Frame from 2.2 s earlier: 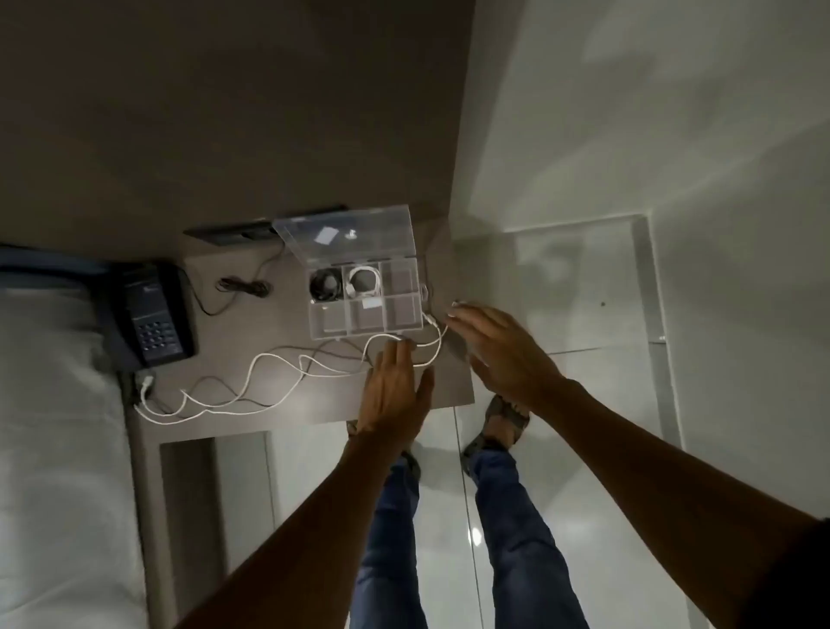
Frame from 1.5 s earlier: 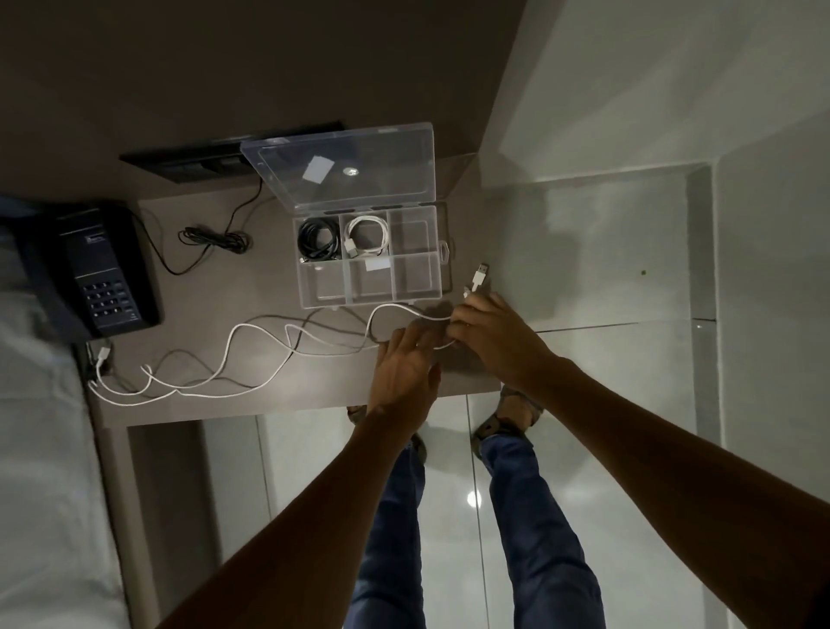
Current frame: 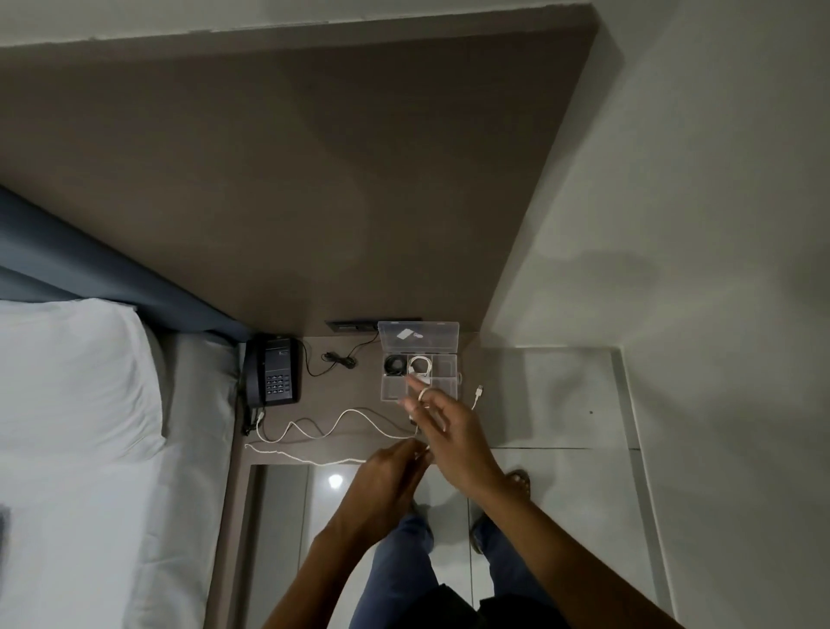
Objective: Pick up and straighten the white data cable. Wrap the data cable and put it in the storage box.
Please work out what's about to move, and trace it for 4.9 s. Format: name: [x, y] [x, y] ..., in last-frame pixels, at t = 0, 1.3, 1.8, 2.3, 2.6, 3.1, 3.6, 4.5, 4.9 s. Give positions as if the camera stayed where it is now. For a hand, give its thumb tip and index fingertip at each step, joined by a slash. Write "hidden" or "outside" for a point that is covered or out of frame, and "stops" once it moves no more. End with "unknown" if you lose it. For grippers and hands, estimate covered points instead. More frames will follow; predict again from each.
white data cable: [340, 462] [277, 536] [222, 509] [207, 518] [199, 529] [225, 534] [220, 526] [272, 474] [401, 442]
left hand: [426, 459]/[428, 459] [268, 529]/[244, 575] [218, 528]/[228, 571] [231, 528]/[242, 530] [208, 523]/[217, 536] [234, 451]/[244, 463] [220, 446]/[234, 454] [263, 446]/[263, 459] [400, 477]/[406, 511]
right hand: [409, 402]/[403, 391] [291, 516]/[281, 539] [238, 467]/[215, 470] [203, 493]/[198, 501] [215, 532]/[229, 547] [253, 528]/[260, 541] [235, 499]/[249, 515] [283, 467]/[271, 494] [442, 392]/[409, 371]

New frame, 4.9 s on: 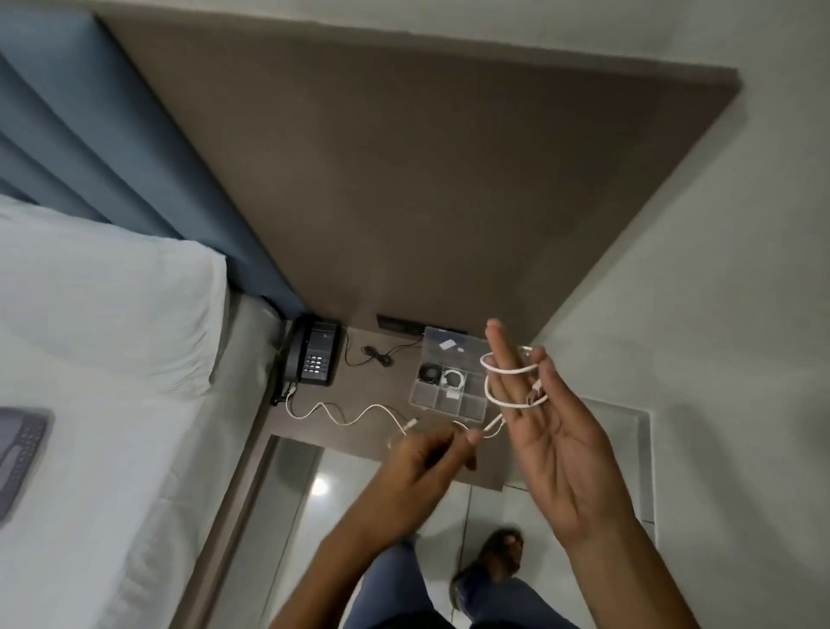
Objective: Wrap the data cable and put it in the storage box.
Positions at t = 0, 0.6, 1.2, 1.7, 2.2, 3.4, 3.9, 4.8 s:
white data cable: [503, 393] [476, 458] [560, 356] [612, 322] [571, 382] [484, 410] [492, 398] [476, 387]
left hand: [475, 439]/[470, 474] [524, 346]/[471, 400] [520, 357]/[514, 369] [559, 356]/[557, 367] [557, 352]/[554, 330] [486, 373]/[490, 371] [479, 387]/[480, 383] [473, 382]/[472, 379]
right hand: [536, 365]/[508, 343] [518, 409]/[508, 451] [555, 364]/[521, 365] [656, 295]/[632, 277] [587, 340]/[532, 373] [502, 360]/[495, 404] [507, 397]/[503, 384] [486, 386]/[490, 386]

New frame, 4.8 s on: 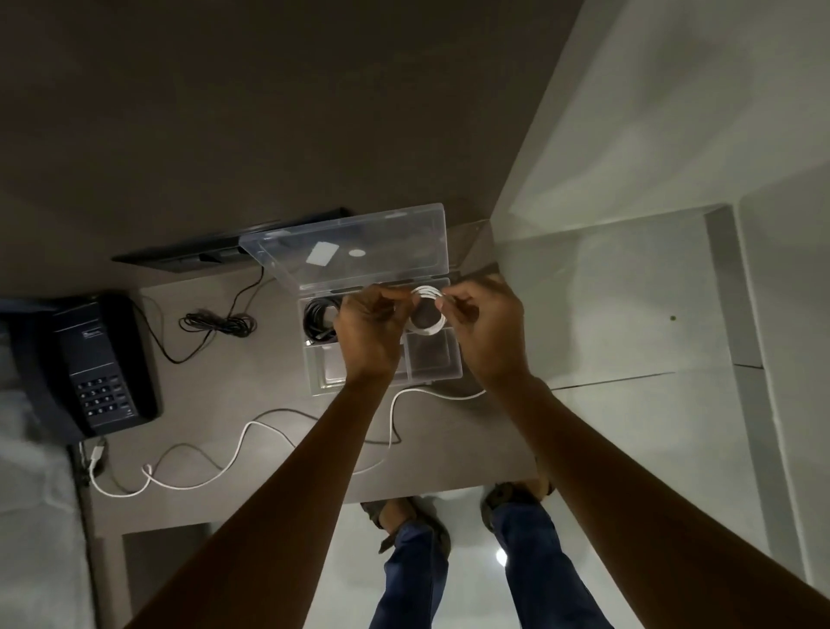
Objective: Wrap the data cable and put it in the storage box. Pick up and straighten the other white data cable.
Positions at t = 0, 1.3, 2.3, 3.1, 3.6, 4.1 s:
white data cable: [425, 311] [419, 302] [423, 307] [399, 355] stops
white data cable: [270, 427] [270, 427] [274, 424] [236, 408] [297, 470] hidden
left hand: [414, 303]/[411, 297] [414, 322]/[413, 318] [420, 335]/[414, 326] unknown
right hand: [445, 302]/[454, 297] [440, 309]/[443, 288] [475, 399]/[479, 403] unknown

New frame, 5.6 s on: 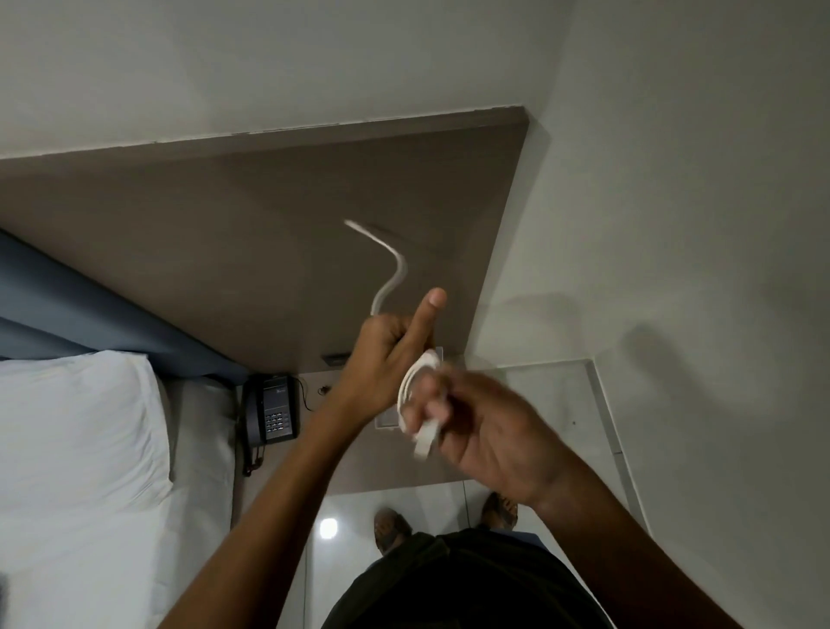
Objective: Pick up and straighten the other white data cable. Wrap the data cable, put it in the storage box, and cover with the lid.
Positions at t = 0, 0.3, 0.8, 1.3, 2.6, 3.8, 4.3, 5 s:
white data cable: [412, 383] [503, 291] [448, 392] [466, 339] [447, 409] [436, 407] stops
left hand: [440, 311]/[417, 372] [452, 372]/[448, 389] [439, 333]/[440, 370] [430, 367]/[433, 357] [429, 398]/[435, 394] [430, 406]/[429, 404] [430, 405]/[428, 405] [425, 412]/[425, 404]
right hand: [448, 363]/[423, 379] [504, 289]/[480, 274] [461, 359]/[439, 376] [461, 345]/[440, 346] [450, 386]/[441, 393] [446, 410]/[448, 411] [445, 410]/[451, 411] [443, 409]/[451, 404]

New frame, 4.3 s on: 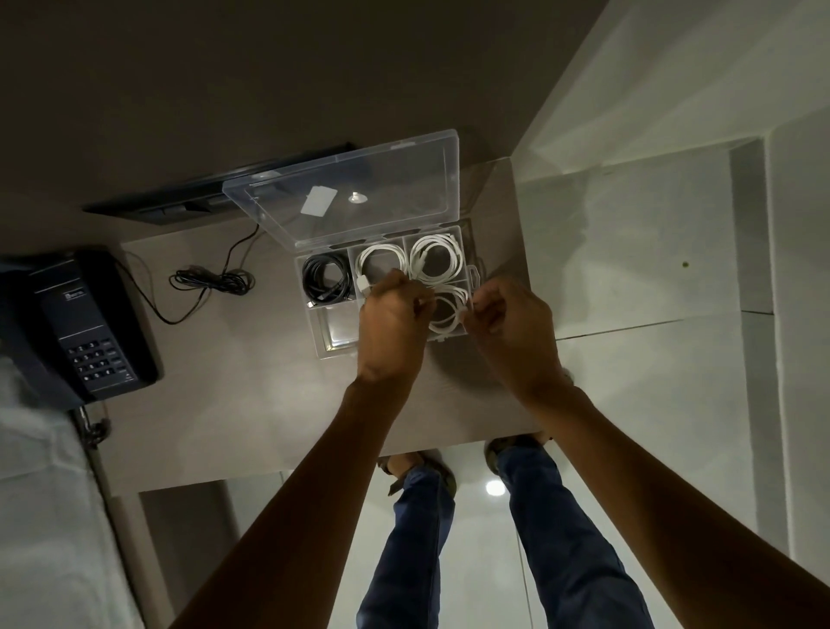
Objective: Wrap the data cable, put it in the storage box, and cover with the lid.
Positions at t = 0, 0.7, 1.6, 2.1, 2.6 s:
clear plastic storage box with hinged lid: [373, 241] [373, 241] [374, 236] [382, 280] [387, 279]
left hand: [430, 298]/[427, 295] [420, 316]/[420, 295] [369, 268]/[342, 233] [330, 294]/[310, 277] [358, 366]/[351, 330]
right hand: [469, 306]/[483, 309] [464, 307]/[483, 293] [412, 223]/[452, 136] [443, 269]/[451, 226] [449, 334]/[439, 292]

